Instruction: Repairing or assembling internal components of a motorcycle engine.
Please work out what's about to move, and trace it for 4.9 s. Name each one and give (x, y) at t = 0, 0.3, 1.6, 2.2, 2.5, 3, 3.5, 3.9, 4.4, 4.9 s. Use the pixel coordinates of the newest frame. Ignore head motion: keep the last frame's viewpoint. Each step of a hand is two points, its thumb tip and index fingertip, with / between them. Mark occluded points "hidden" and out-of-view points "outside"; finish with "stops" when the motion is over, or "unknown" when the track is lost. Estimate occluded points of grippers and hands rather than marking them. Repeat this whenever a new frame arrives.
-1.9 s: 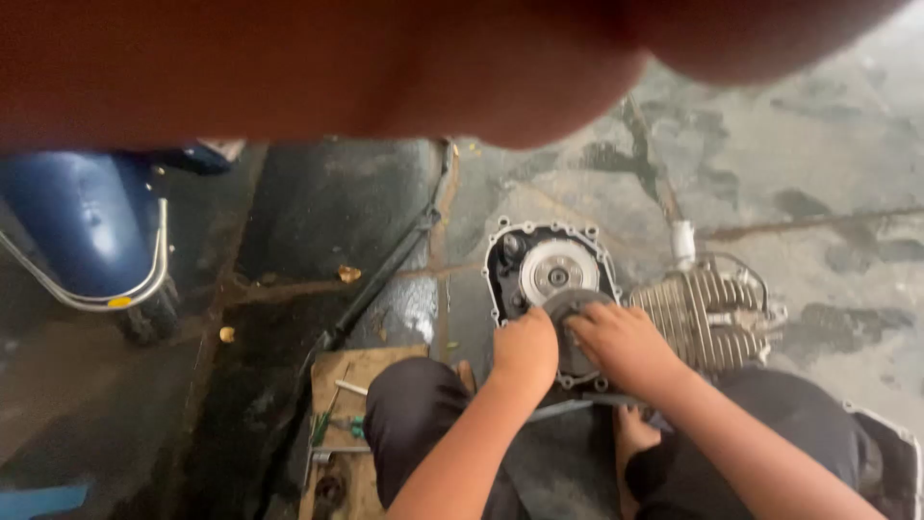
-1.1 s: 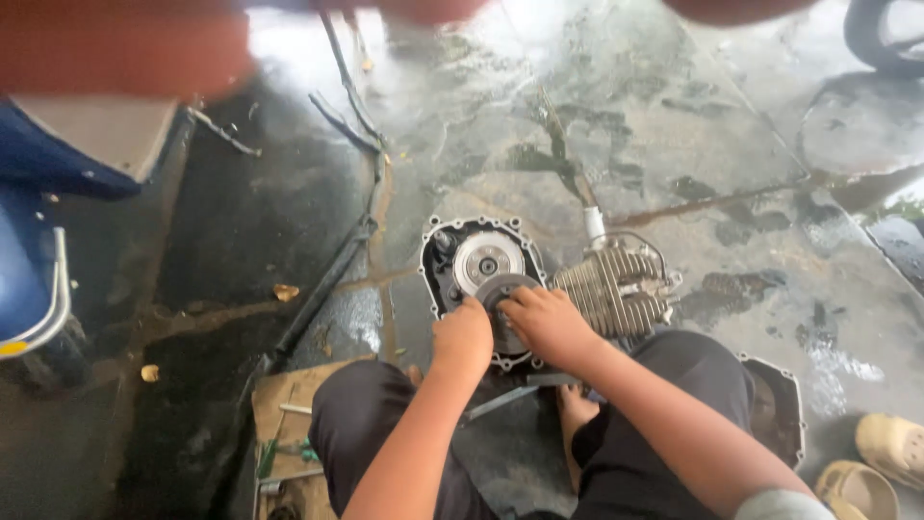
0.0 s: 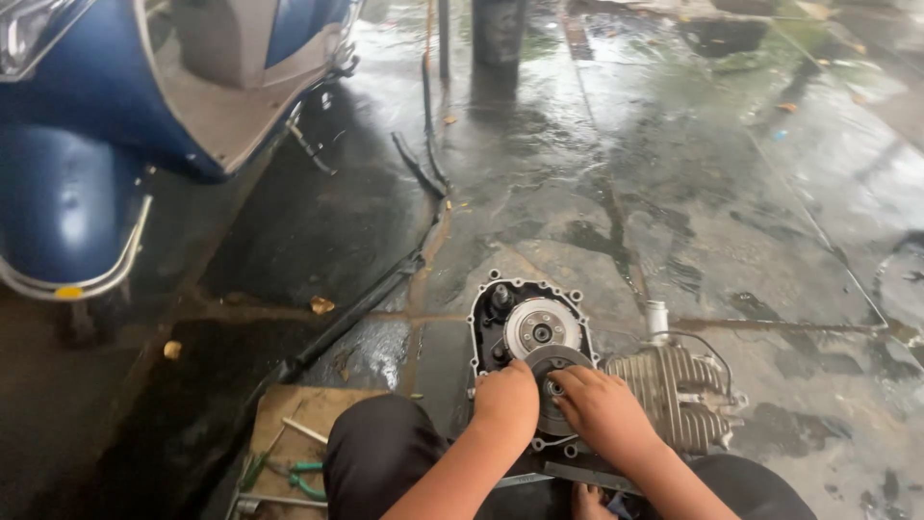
dark gray round metal clutch rotor: (557, 389) (557, 388) (563, 382) (563, 374) (564, 373) (562, 377) (561, 374) stops
left hand: (519, 386)/(513, 377) (519, 384)/(513, 378) (537, 410)/(513, 420) (527, 346)/(508, 352) (530, 349)/(510, 357) (528, 355)/(511, 374) stops
right hand: (558, 401)/(554, 375) (558, 400)/(554, 375) (563, 395)/(574, 381) (565, 389)/(554, 360) stops

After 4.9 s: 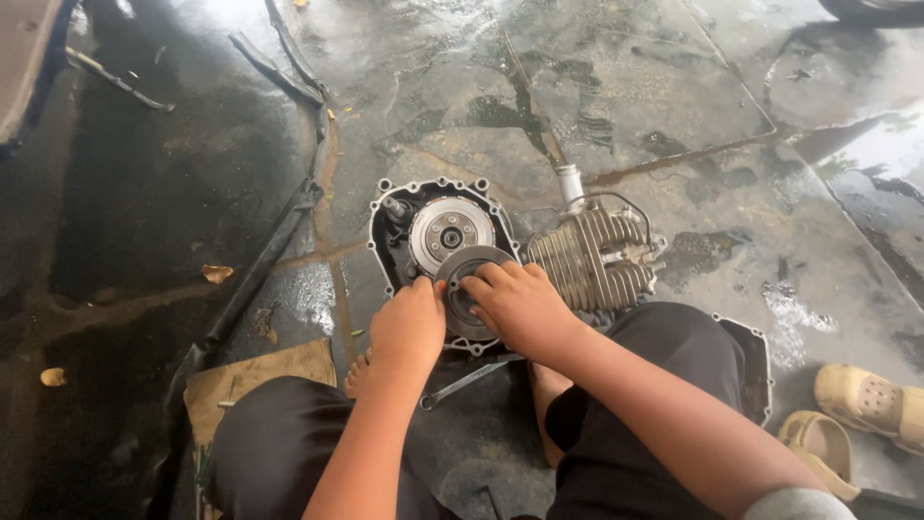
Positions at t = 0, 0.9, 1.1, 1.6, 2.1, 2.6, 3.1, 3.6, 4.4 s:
dark gray round metal clutch rotor: (478, 292) (474, 284) (474, 282) (468, 284) (468, 284) (468, 276) (470, 278) (477, 278) (481, 269)
left hand: (440, 286)/(427, 302) (433, 281)/(420, 292) (439, 281)/(423, 290) (482, 286)/(465, 259) (803, 506)/(824, 437) (669, 416)/(689, 357) (662, 458)/(687, 383) (454, 233)/(439, 226) (457, 293)/(444, 296)
right hand: (478, 314)/(463, 284) (472, 308)/(461, 276) (473, 308)/(459, 274) (476, 307)/(456, 282) (469, 307)/(458, 278) (471, 297)/(461, 268) (468, 295)/(461, 268) (476, 293)/(485, 278) (473, 279)/(494, 270)

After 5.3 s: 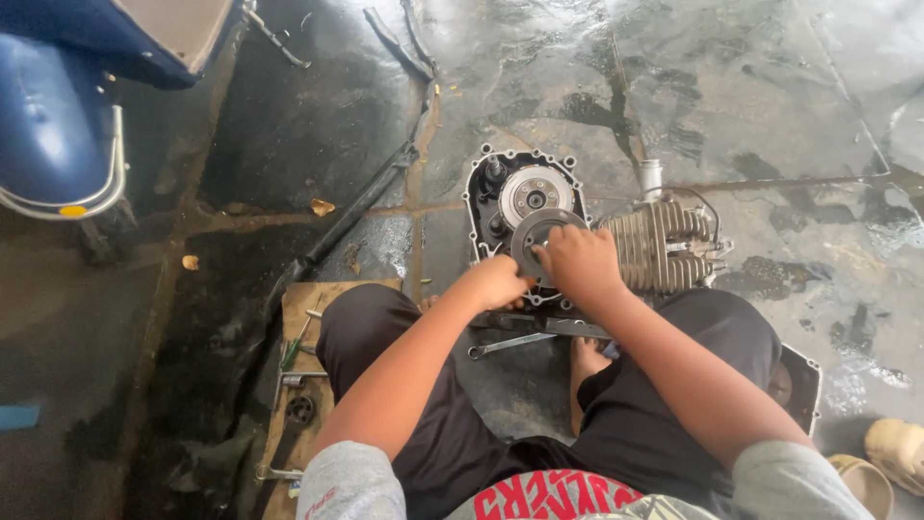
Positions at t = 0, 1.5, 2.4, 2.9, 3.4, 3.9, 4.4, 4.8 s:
left hand: (533, 277)/(522, 289) (493, 210)/(520, 232) (417, 186)/(438, 194) (502, 237)/(555, 276) (437, 168)/(429, 168) (491, 234)/(551, 271) (474, 222)/(489, 248) (473, 206)/(544, 238)
right hand: (537, 252)/(560, 248) (544, 263)/(540, 250) (532, 250)/(545, 236) (543, 260)/(537, 243) (542, 254)/(554, 244) (534, 253)/(544, 243) (539, 250)/(559, 241) (547, 265)/(538, 250)

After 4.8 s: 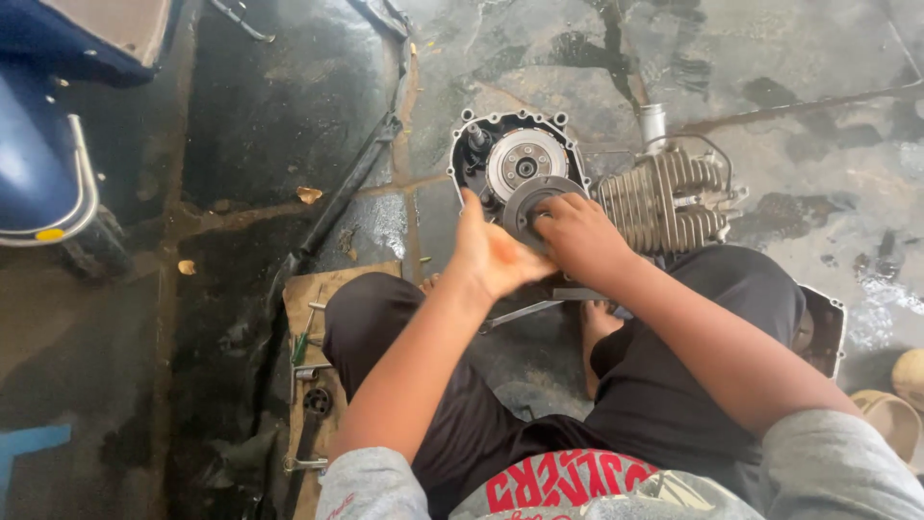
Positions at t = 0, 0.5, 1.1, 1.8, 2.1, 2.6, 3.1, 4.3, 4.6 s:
left hand: (462, 187)/(544, 212) (489, 225)/(478, 238) (404, 147)/(448, 135) (517, 205)/(495, 195) (519, 207)/(497, 197) (508, 219)/(498, 221) (596, 325)/(596, 339) (569, 324)/(562, 316) (450, 218)/(456, 226)
right hand: (549, 243)/(538, 228) (535, 228)/(555, 218) (540, 244)/(537, 221) (543, 242)/(535, 220) (540, 236)/(535, 216) (552, 232)/(537, 215) (554, 230)/(534, 212) (542, 242)/(530, 226) (533, 223)/(548, 205)

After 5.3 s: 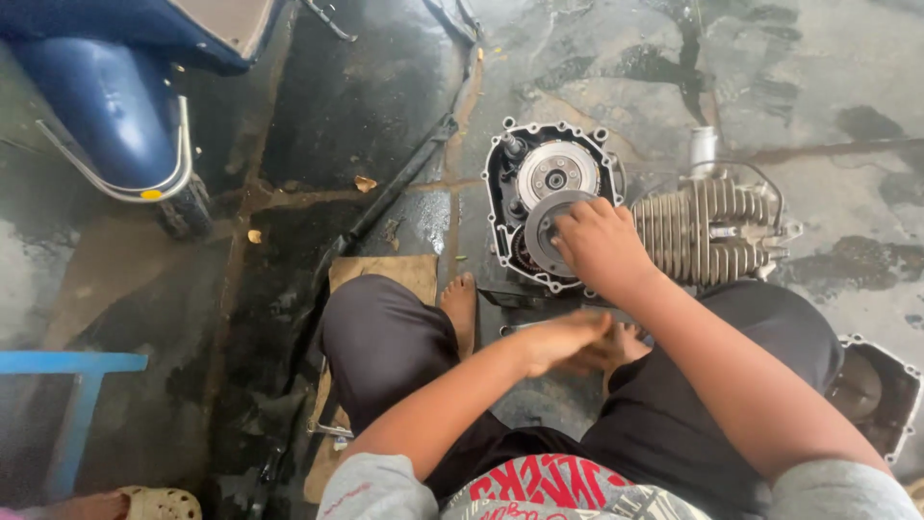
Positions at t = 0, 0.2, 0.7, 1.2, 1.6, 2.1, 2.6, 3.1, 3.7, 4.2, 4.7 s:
dark gray round metal clutch rotor: (566, 233) (563, 229) (552, 232) (553, 233) (555, 234) (553, 246) (568, 236) (552, 239) stops
left hand: (604, 320)/(613, 332) (532, 250)/(541, 265) (557, 276)/(566, 291) (505, 236)/(512, 242) (586, 312)/(581, 313) (518, 261)/(519, 261) (551, 257)/(570, 283) (561, 282)/(570, 303) (511, 253)/(523, 264) (503, 234)/(509, 242) (519, 246)/(525, 257)
right hand: (560, 244)/(561, 228) (571, 244)/(561, 222) (568, 261)/(553, 233) (560, 250)/(553, 232) (564, 251)/(561, 239) (542, 246)/(574, 244) (555, 242)/(588, 238) (551, 246)/(546, 239) (538, 249)/(560, 234) (562, 245)/(545, 227) (558, 246)/(542, 230)

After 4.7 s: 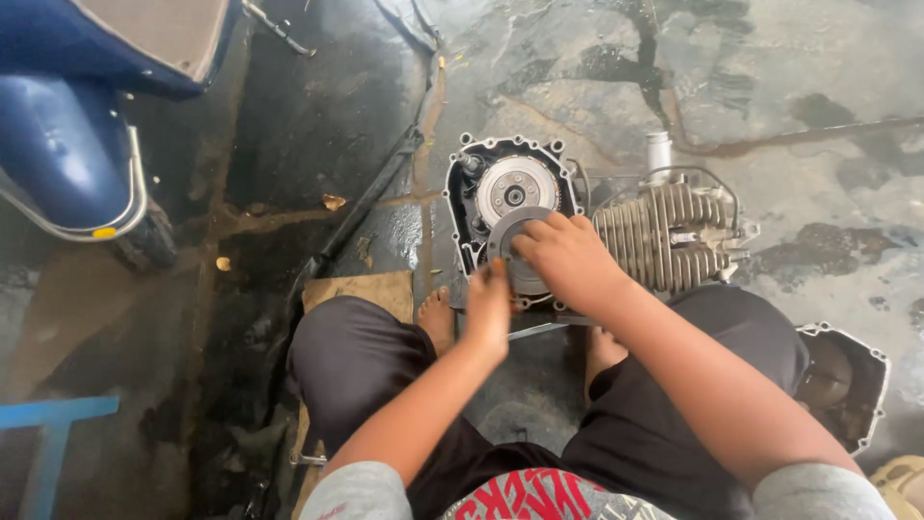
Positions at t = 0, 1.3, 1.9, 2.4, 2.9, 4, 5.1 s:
left hand: (501, 260)/(508, 271) (546, 308)/(559, 319) (546, 315)/(553, 318) (538, 285)/(507, 257) (534, 280)/(502, 256) (508, 278)/(483, 229) (540, 306)/(489, 264)

